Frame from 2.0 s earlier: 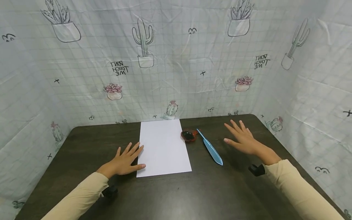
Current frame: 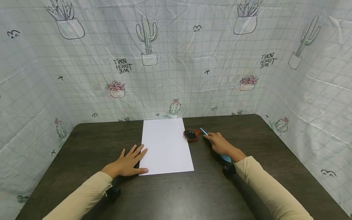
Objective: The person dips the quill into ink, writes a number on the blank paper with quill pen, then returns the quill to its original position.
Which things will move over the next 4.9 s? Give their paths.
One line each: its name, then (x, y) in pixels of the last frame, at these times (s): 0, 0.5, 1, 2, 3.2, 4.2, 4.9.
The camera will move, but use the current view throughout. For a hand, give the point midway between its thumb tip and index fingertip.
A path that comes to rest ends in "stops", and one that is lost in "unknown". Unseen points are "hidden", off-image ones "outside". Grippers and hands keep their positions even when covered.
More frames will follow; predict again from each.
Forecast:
blue feather quill pen: (217, 146) (215, 147) (216, 148) (209, 149) (222, 129) (208, 119) (204, 120)
right hand: (213, 138) (215, 138) (216, 138) (215, 139) (210, 129) (202, 130) (199, 132)

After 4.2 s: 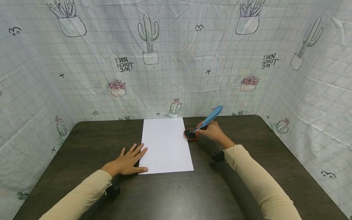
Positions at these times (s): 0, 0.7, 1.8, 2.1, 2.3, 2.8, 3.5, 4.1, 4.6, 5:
blue feather quill pen: (209, 119) (204, 120) (204, 120) (204, 120) (203, 120) (203, 121) (204, 121) (205, 121) (199, 119) (190, 120)
right hand: (203, 130) (200, 132) (200, 132) (200, 131) (200, 132) (200, 132) (200, 133) (199, 131) (191, 126) (184, 126)

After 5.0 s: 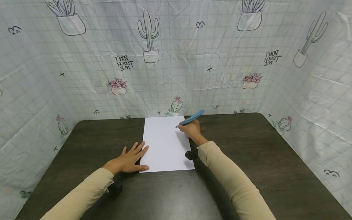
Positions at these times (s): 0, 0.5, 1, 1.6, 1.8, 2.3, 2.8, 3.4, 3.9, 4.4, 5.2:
blue feather quill pen: (191, 119) (184, 121) (184, 121) (182, 121) (182, 122) (180, 123) (179, 124) (177, 126) (176, 127) (178, 128) (185, 128)
right hand: (185, 125) (180, 127) (180, 126) (179, 127) (179, 127) (177, 129) (174, 131) (172, 133) (172, 137) (175, 140) (181, 139)

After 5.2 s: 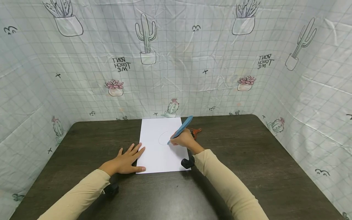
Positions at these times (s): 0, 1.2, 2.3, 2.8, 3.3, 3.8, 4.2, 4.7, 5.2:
blue feather quill pen: (181, 129) (181, 128) (173, 131) (173, 132) (173, 132) (177, 127) (189, 121) (209, 121) (213, 128)
right hand: (178, 140) (176, 135) (169, 137) (168, 138) (168, 138) (170, 132) (180, 125) (200, 125) (209, 125)

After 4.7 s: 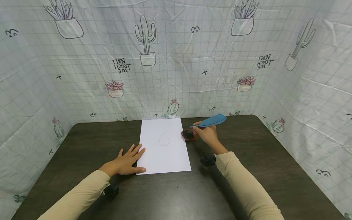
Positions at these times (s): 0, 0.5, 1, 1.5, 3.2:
blue feather quill pen: (209, 122) (213, 128) (211, 138) (210, 140) (211, 145)
right hand: (199, 125) (209, 126) (212, 124) (213, 123) (208, 134)

